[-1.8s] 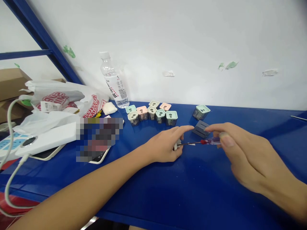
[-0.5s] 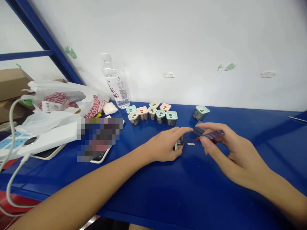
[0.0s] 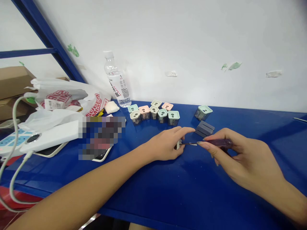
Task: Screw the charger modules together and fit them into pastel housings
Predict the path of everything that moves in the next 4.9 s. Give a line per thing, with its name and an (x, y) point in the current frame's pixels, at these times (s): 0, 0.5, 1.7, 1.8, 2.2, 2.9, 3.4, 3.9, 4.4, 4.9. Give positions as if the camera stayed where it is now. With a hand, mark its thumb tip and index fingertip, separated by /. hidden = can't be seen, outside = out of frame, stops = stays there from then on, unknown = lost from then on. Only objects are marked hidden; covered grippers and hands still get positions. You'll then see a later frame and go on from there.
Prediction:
red and purple screwdriver: (209, 143) (217, 134) (217, 136) (217, 137) (237, 137) (219, 137) (219, 142) (214, 150) (225, 142) (205, 145)
cream-capped module: (180, 145) (177, 142) (179, 145) (179, 145) (176, 138) (177, 138) (189, 145) (189, 152) (178, 138) (176, 140)
small metal blade: (193, 144) (193, 144) hidden hidden hidden (198, 134) (195, 144) (187, 140) (180, 137) (179, 141)
left hand: (183, 147)/(194, 132) (183, 144)/(189, 134) (188, 148)/(189, 145) (187, 146)/(189, 146) (192, 138)/(194, 139) (200, 139)/(205, 136) (194, 151)/(209, 114) (194, 157)/(216, 123) (184, 140)/(197, 133) (188, 142)/(190, 144)
right hand: (202, 143)/(206, 147) (210, 130)/(213, 136) (213, 131)/(216, 136) (213, 131)/(216, 137) (224, 115)/(219, 130) (203, 135)/(201, 145) (198, 140)/(201, 152) (194, 146)/(200, 158) (218, 126)/(207, 134) (201, 140)/(199, 148)

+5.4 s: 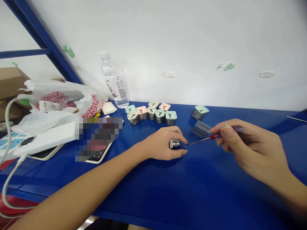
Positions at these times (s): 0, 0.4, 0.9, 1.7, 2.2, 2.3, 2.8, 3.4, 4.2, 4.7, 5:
red and purple screwdriver: (213, 137) (216, 136) (217, 136) (213, 141) (213, 141) (213, 141) (213, 142) (206, 143) (207, 145) (204, 143) (203, 144)
left hand: (187, 153)/(189, 146) (188, 148)/(190, 149) (189, 146)/(190, 146) (192, 155)/(195, 134) (188, 150)/(196, 134) (185, 149)/(196, 134) (178, 150)/(196, 135) (185, 154)/(195, 134) (182, 152)/(195, 134) stops
right hand: (216, 126)/(210, 135) (221, 126)/(214, 135) (219, 126)/(215, 134) (214, 139)/(210, 138) (214, 140)/(209, 138) (214, 139)/(210, 139) (214, 139)/(211, 140) (210, 146)/(203, 141) (218, 139)/(206, 137) (209, 147)/(206, 144) (213, 143)/(205, 140)

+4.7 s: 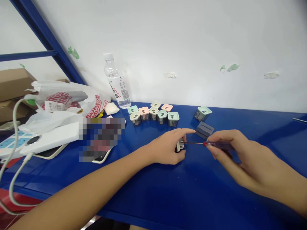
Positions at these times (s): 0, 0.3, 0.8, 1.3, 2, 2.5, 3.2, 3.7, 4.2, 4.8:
red and purple screwdriver: (208, 144) (206, 146) (208, 142) (220, 146) (214, 144) (210, 143) (212, 148) (216, 151) (215, 149) hidden
cream-capped module: (180, 146) (181, 146) (180, 145) (180, 144) (178, 134) (183, 137) (187, 137) (187, 142) (187, 143) (175, 125)
smoky translucent housing: (204, 130) (204, 130) (204, 130) (204, 130) (204, 130) (196, 139) (196, 140) (199, 147) (198, 148) (172, 130)
left hand: (183, 153)/(196, 134) (184, 153)/(197, 134) (183, 152)/(196, 133) (181, 150)/(196, 132) (189, 145)/(188, 126) (194, 157)/(193, 127) (201, 161)/(204, 129) (198, 172)/(205, 120) (201, 164)/(199, 124) (175, 132)/(177, 123)
right hand: (213, 149)/(209, 146) (217, 145)/(209, 142) (214, 143)/(212, 144) (209, 145)/(229, 160) (218, 119)/(215, 122) (195, 147)/(192, 137) (192, 149)/(191, 138) (193, 147)/(189, 143) (192, 143)/(189, 148) (201, 120)/(203, 109)

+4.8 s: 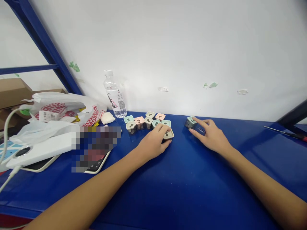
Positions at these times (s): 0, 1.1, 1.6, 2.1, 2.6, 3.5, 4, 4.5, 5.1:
red and purple screwdriver: hidden (198, 153) (199, 157) (200, 157) (204, 155) (207, 143) (189, 158) (198, 155) (200, 154)
smoky translucent housing: (166, 139) (175, 127) stops
mint green-capped module: (192, 120) (182, 147) (180, 152) (178, 154) (172, 148) (167, 142) (165, 140) (167, 138) (174, 141)
smoky translucent housing: (189, 125) (191, 147) (186, 153) (186, 154) (187, 152) (194, 139) stops
clear plastic insert: hidden hidden hidden hidden (175, 156) (175, 156) (177, 153) (186, 148) (185, 146)
left hand: (168, 141)/(170, 132) (186, 159)/(182, 137) (179, 161)/(179, 152) (176, 163)/(175, 153) (169, 156)/(171, 147) (181, 145)/(168, 145) (176, 144)/(166, 144) (174, 131)/(166, 141) (181, 136)/(181, 136)
right hand: (191, 129)/(192, 119) (188, 152)/(182, 141) (185, 159)/(181, 150) (184, 161)/(179, 150) (188, 156)/(181, 146) (191, 145)/(190, 139) (177, 158)/(175, 152) (184, 151)/(182, 147) (184, 151)/(180, 139)

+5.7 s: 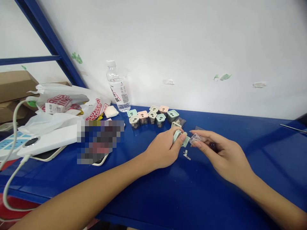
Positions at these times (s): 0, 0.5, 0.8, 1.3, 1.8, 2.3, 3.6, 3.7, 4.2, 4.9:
red and purple screwdriver: (213, 147) (205, 151) (207, 153) (209, 154) (208, 154) (207, 155) (221, 139) (220, 139) (206, 142) (207, 141)
mint green-capped module: (181, 137) (180, 139) (181, 142) (188, 147) (187, 150) (185, 151) (180, 143) (179, 142) (174, 144) (174, 152)
clear plastic insert: (195, 139) (188, 146) (190, 149) (190, 151) (190, 153) (190, 155) hidden hidden hidden hidden
left hand: (187, 134)/(185, 137) (189, 139)/(185, 139) (189, 142)/(185, 140) (193, 150)/(192, 135) (194, 161)/(194, 142) (187, 161)/(192, 146) (192, 159)/(182, 141) (189, 155)/(181, 140) (182, 149)/(181, 146) (185, 159)/(188, 151)
right hand: (194, 142)/(191, 135) (186, 150)/(184, 149) (186, 150)/(188, 157) (189, 151)/(191, 159) (186, 152)/(185, 158) (186, 156)/(192, 166) (217, 120)/(212, 137) (219, 121)/(214, 139) (206, 132)/(202, 141) (206, 132)/(203, 142)

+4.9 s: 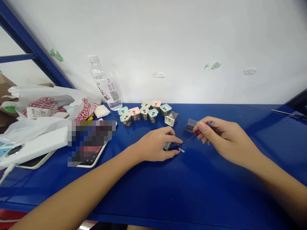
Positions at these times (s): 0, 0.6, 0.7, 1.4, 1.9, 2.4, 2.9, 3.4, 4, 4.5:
red and purple screwdriver: (197, 133) (200, 132) (201, 132) (202, 142) (206, 135) (199, 138) (206, 139) (196, 135) (193, 134) (197, 132)
mint green-capped module: (167, 146) (167, 145) (168, 145) (170, 143) (174, 138) (175, 141) (172, 138) (168, 141) (168, 142) (169, 144)
small metal blade: hidden hidden hidden hidden (186, 136) (180, 142) (174, 141) (170, 140) (170, 142) (170, 143)
left hand: (178, 153)/(181, 144) (177, 148)/(179, 147) (177, 147)/(179, 149) (186, 156)/(188, 139) (179, 144)/(185, 123) (181, 145)/(189, 126) (179, 141)/(185, 124) (171, 142)/(177, 141) (171, 144)/(177, 143) (174, 147)/(178, 144)
right hand: (195, 123)/(194, 134) (200, 121)/(197, 132) (200, 121)/(197, 132) (192, 142)/(182, 143) (188, 136)/(191, 138) (179, 141)/(185, 145) (191, 126)/(189, 132) (195, 127)/(193, 135) (193, 129)/(191, 134) (197, 125)/(195, 131)

